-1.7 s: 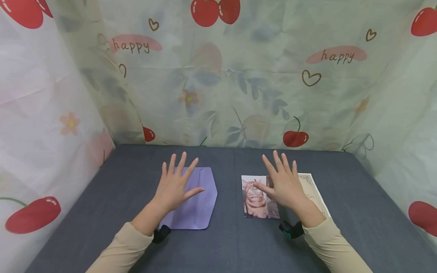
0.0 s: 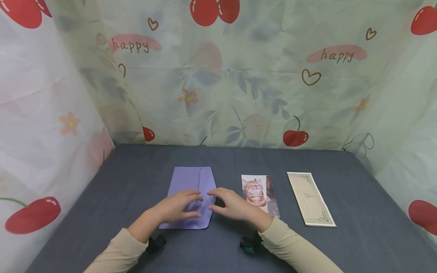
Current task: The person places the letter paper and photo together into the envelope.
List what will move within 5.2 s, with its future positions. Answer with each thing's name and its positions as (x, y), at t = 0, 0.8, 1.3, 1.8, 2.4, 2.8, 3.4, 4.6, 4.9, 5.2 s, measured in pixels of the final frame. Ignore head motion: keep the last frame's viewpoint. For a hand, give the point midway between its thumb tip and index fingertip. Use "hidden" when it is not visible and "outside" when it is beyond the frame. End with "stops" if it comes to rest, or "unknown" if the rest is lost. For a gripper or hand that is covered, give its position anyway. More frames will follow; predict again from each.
right hand: (209, 197) (206, 202) (206, 206) (206, 207) (207, 207) (207, 206) (211, 202) (257, 189) (267, 186) (270, 187)

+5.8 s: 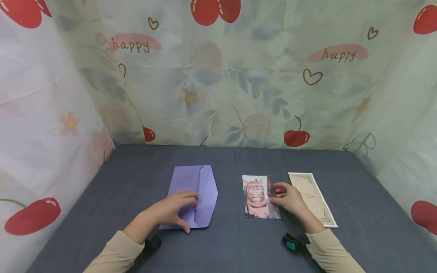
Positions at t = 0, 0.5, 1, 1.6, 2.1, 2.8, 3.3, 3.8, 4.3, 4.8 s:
cat photo: (260, 196) (260, 196) (260, 195) (261, 193) (261, 191) (259, 188) (257, 187) (254, 186) (250, 186) (246, 187)
right hand: (271, 191) (271, 191) (273, 189) (273, 185) (274, 184) (272, 180) (269, 179) (266, 177) (263, 177) (259, 178)

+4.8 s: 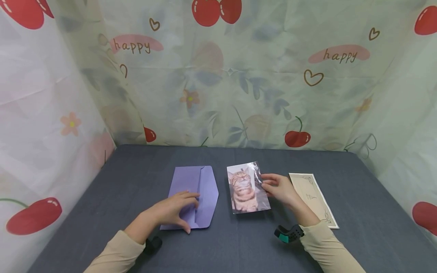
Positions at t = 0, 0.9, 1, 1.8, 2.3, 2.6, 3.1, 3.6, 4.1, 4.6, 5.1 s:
cat photo: (247, 187) (236, 190) (234, 190) (226, 193) (221, 193) (220, 193) (217, 194) (212, 194) (207, 195) (203, 194) (202, 194)
right hand: (260, 179) (249, 180) (248, 181) (239, 182) (235, 183) (233, 184) (230, 184) (226, 184) (222, 185) (218, 186) (217, 186)

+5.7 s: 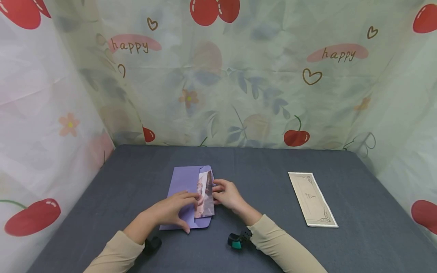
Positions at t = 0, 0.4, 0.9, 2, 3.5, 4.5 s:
cat photo: (197, 195) (195, 195) (193, 195) (189, 195) (185, 196) (184, 196)
right hand: (213, 186) (211, 186) (209, 188) (205, 188) (201, 190) (208, 190)

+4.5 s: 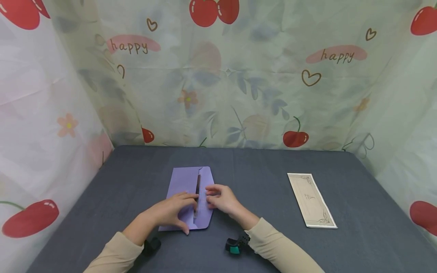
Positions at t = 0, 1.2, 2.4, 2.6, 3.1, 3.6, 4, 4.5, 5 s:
cream folded letter paper: (310, 199) (310, 199) (310, 200) (309, 199) (309, 198) (307, 197) (302, 193) (294, 189) (288, 187)
right hand: (207, 191) (289, 179) (314, 190) (314, 191) (314, 190) (314, 185) (309, 181) (302, 177) (297, 174)

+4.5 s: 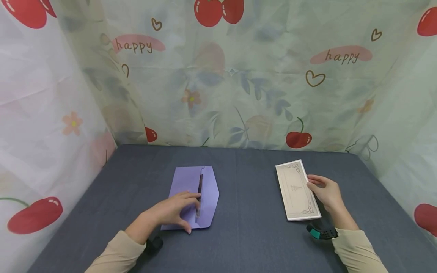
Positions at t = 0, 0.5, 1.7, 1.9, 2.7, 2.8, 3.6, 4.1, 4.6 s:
cream folded letter paper: (296, 190) (291, 188) (276, 188) (272, 188) (260, 189) (259, 190) (248, 191) (241, 193) (234, 193)
right hand: (305, 178) (300, 175) (284, 174) (280, 174) (268, 175) (267, 176) (256, 176) (249, 177) (242, 178)

